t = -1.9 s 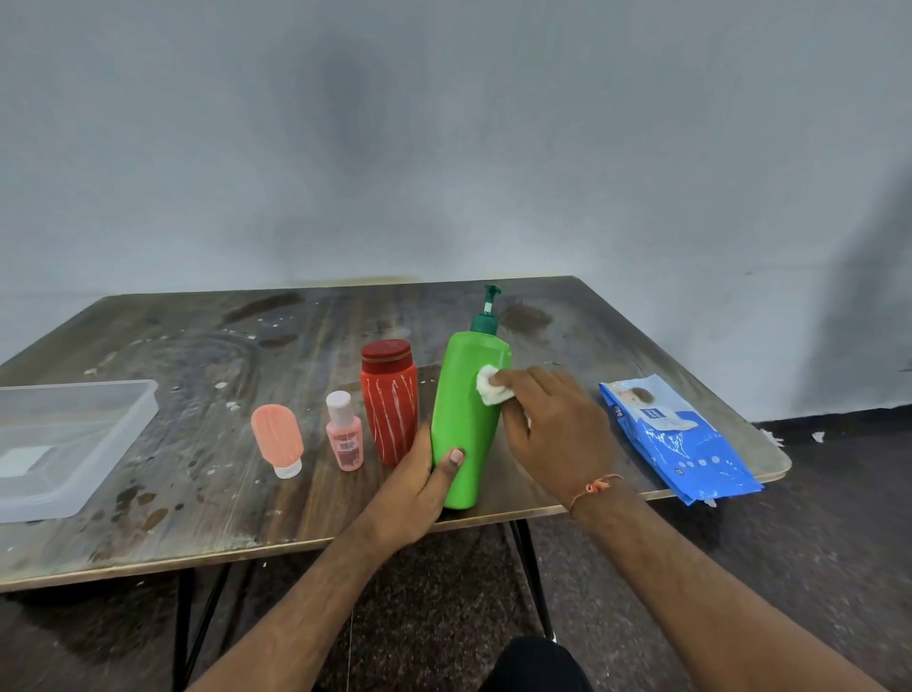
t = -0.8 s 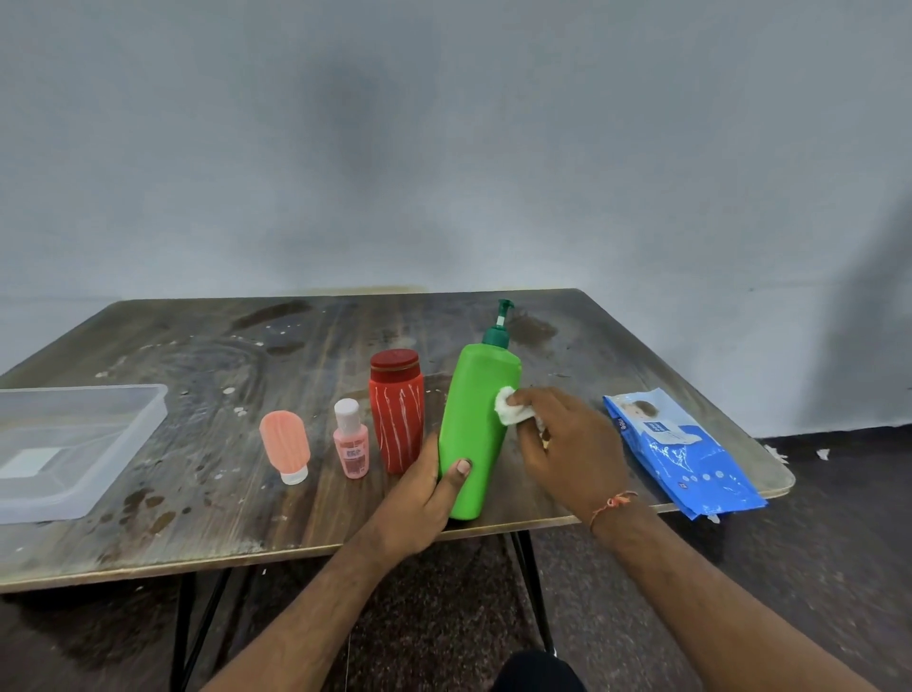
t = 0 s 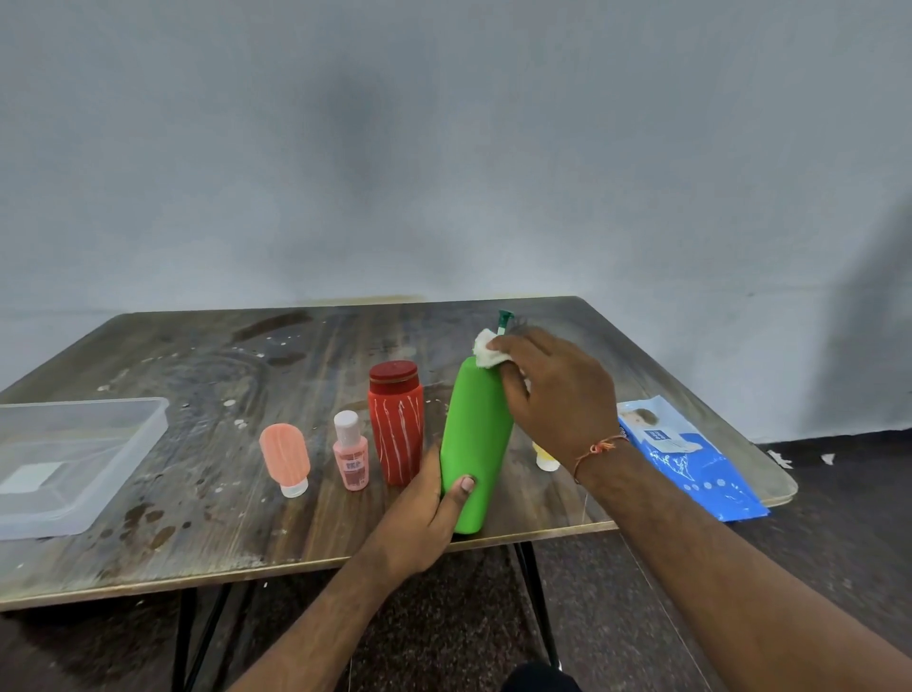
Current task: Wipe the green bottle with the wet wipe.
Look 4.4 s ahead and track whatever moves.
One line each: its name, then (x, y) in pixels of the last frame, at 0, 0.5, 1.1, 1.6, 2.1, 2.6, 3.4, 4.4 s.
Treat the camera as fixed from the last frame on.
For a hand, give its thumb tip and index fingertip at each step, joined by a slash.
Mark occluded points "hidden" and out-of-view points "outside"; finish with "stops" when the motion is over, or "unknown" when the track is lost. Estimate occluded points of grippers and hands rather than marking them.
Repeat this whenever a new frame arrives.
white wet wipe: (489, 350) (536, 338) (522, 355) (511, 360) (497, 356) (482, 364) (496, 363) (503, 364)
left hand: (472, 476)/(464, 430) (476, 481)/(462, 434) (479, 481)/(461, 427) (482, 483)/(464, 429) (485, 482)/(460, 423) (497, 479)/(453, 436) (509, 438)/(494, 399) (516, 478)/(486, 412)
right hand: (507, 360)/(495, 343) (537, 346)/(537, 336) (529, 357)/(516, 359) (517, 369)/(509, 356) (490, 367)/(482, 359) (462, 374)/(467, 355) (484, 378)/(477, 363) (467, 371)/(479, 376)

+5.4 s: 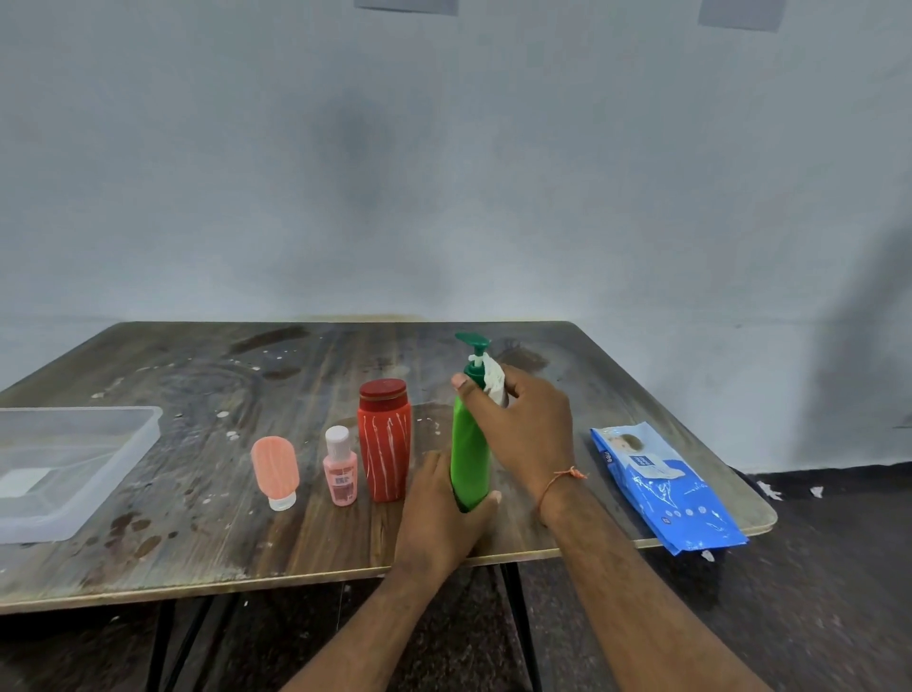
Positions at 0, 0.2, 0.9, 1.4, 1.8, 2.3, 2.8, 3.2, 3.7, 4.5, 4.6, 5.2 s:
white wet wipe: (492, 378) (502, 374) (491, 384) (499, 382) (530, 387) (480, 330) (522, 309) (509, 385) (482, 414) (483, 414) (474, 428) (472, 443)
left hand: (504, 493)/(477, 466) (503, 482)/(471, 428) (508, 494)/(476, 451) (504, 495)/(480, 468) (508, 491)/(480, 467) (510, 494)/(479, 464) (508, 490)/(478, 465) (507, 491)/(483, 467) (495, 494)/(482, 476) (505, 524)/(484, 480) stops
right hand: (460, 373)/(472, 392) (472, 381)/(471, 385) (476, 387)/(469, 376) (472, 379)/(491, 388) (509, 374)/(508, 398) (491, 314)/(459, 335) (530, 307)/(493, 308) (505, 389)/(495, 357) (481, 437)/(511, 372) (510, 429)/(498, 400) (500, 438)/(484, 423) (493, 454)/(479, 442)

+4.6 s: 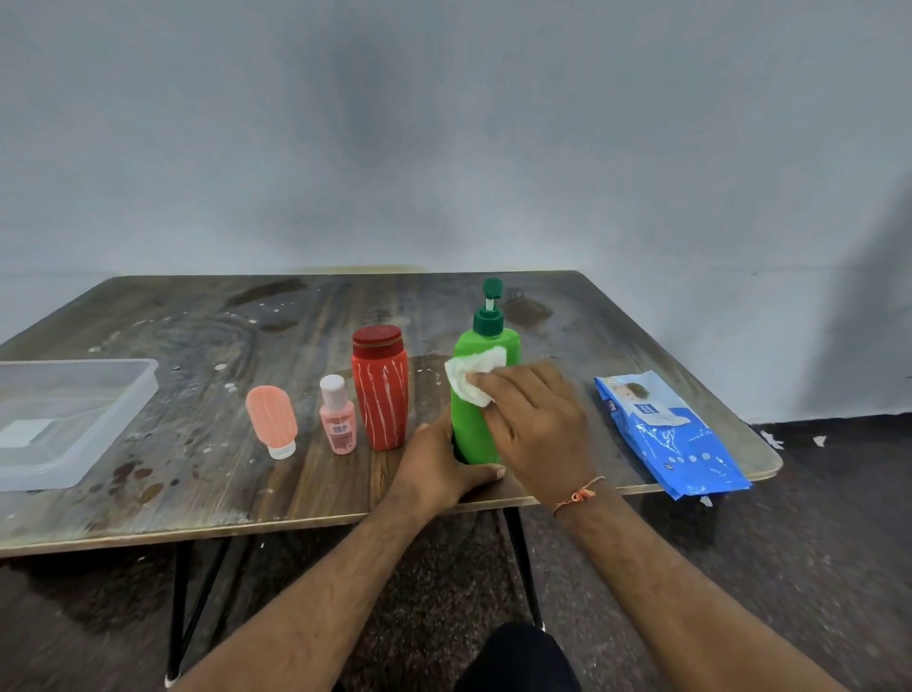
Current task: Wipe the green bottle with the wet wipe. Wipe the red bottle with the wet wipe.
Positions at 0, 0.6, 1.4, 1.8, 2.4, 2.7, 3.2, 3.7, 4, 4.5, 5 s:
green pump bottle: (475, 411) (482, 394) (485, 389) (480, 390) (478, 369) stops
white wet wipe: (472, 374) (469, 390) (478, 459) (536, 458) (554, 471) (556, 472) (556, 470) (554, 471) (552, 471) (549, 470) (478, 444)
red bottle: (380, 387) (380, 387) (380, 387) (380, 387) (380, 387) (380, 387) (380, 387) (388, 389) (402, 396) (419, 413) (410, 409)
left hand: (504, 471)/(481, 431) (502, 475)/(478, 426) (485, 475)/(481, 422) (484, 473)/(465, 400) (483, 446)/(460, 379) (484, 447)/(462, 383) (404, 414)/(397, 393) (385, 363)/(368, 332) (404, 383)/(395, 357) (418, 380)/(411, 370) (374, 385)/(426, 390)
right hand: (499, 384)/(482, 369) (492, 400)/(477, 388) (501, 480)/(484, 462) (532, 449)/(530, 452) (558, 454)/(553, 467) (563, 453)/(557, 466) (561, 453)/(558, 468) (561, 453)/(561, 470) (557, 450)/(557, 467) (553, 449)/(552, 465) (488, 436)/(481, 431)

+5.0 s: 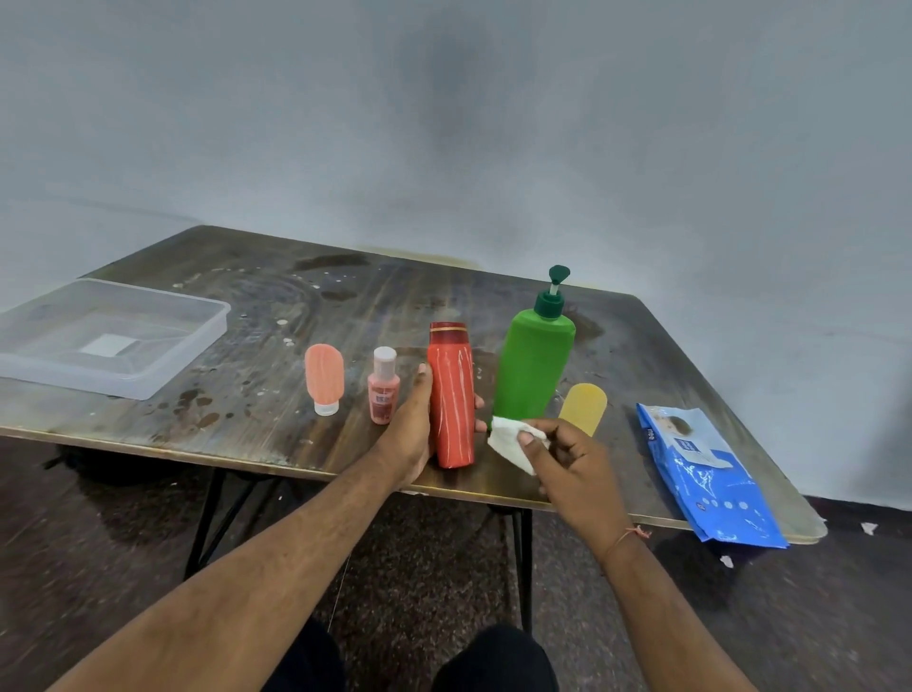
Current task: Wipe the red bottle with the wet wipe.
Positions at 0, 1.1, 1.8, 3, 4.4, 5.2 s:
white wet wipe: (513, 441) (432, 458) (442, 432) (455, 377) (473, 361) (458, 412)
left hand: (424, 365)/(471, 380) (435, 369)/(482, 402) (423, 366)/(483, 404) (445, 363)/(486, 402) (440, 361)/(467, 385) (427, 365)/(462, 392)
right hand: (525, 436)/(519, 429) (442, 456)/(438, 449) (458, 449)/(445, 437) (471, 395)/(456, 383) (489, 382)/(479, 366) (476, 432)/(463, 415)

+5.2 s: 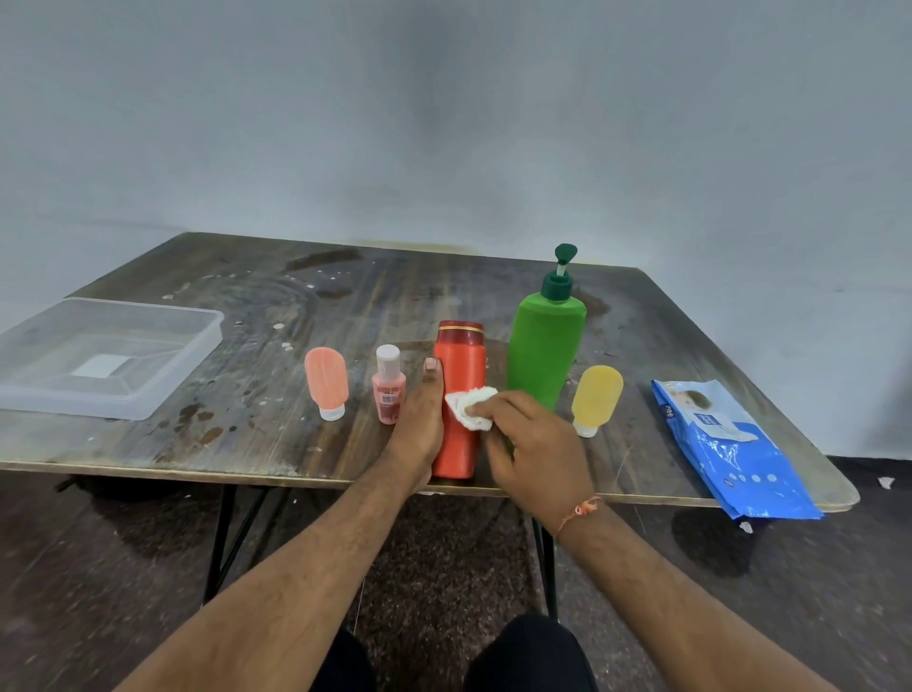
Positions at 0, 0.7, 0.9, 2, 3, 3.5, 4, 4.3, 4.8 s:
white wet wipe: (469, 407) (470, 426) (467, 463) (485, 388) (460, 422) (458, 411) (470, 351) (458, 419) (466, 405)
left hand: (432, 360)/(470, 384) (429, 357)/(464, 379) (434, 353)/(467, 381) (449, 372)/(489, 389) (433, 372)/(482, 410) (441, 377)/(489, 411) (437, 377)/(488, 398) (429, 372)/(488, 409) (428, 371)/(482, 396)
right hand: (489, 426)/(474, 409) (492, 444)/(478, 429) (484, 470)/(473, 460) (495, 403)/(493, 384) (476, 434)/(465, 415) (467, 426)/(454, 406) (482, 372)/(470, 350) (467, 440)/(449, 423) (479, 423)/(470, 402)

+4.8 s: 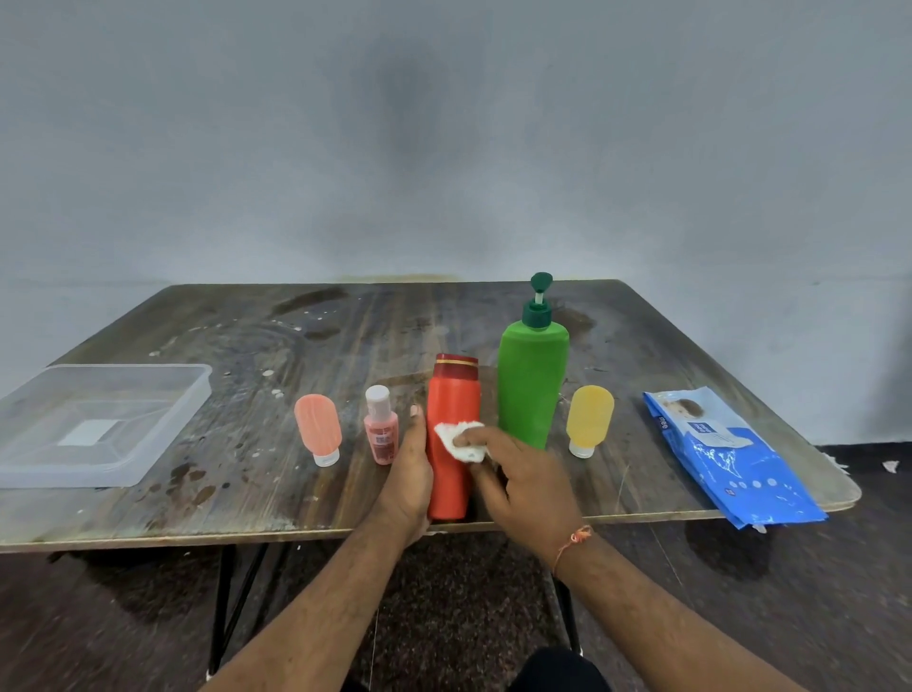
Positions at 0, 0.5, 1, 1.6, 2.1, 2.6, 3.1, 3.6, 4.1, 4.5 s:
white wet wipe: (459, 439) (469, 488) (482, 465) (453, 488) (445, 489) (440, 492) (445, 484) (439, 421) (440, 383) (446, 448)
left hand: (419, 408)/(475, 427) (414, 405)/(469, 423) (444, 397)/(451, 401) (407, 405)/(465, 410) (414, 405)/(466, 416) (417, 405)/(462, 412) (410, 404)/(464, 417) (423, 410)/(468, 419) (419, 404)/(474, 414) (407, 402)/(467, 422)
right hand: (474, 457)/(463, 436) (471, 491)/(460, 480) (479, 474)/(475, 459) (468, 506)/(451, 484) (462, 507)/(442, 485) (453, 509)/(433, 494) (459, 500)/(435, 482) (449, 436)/(432, 416) (452, 401)/(438, 385) (462, 464)/(442, 449)

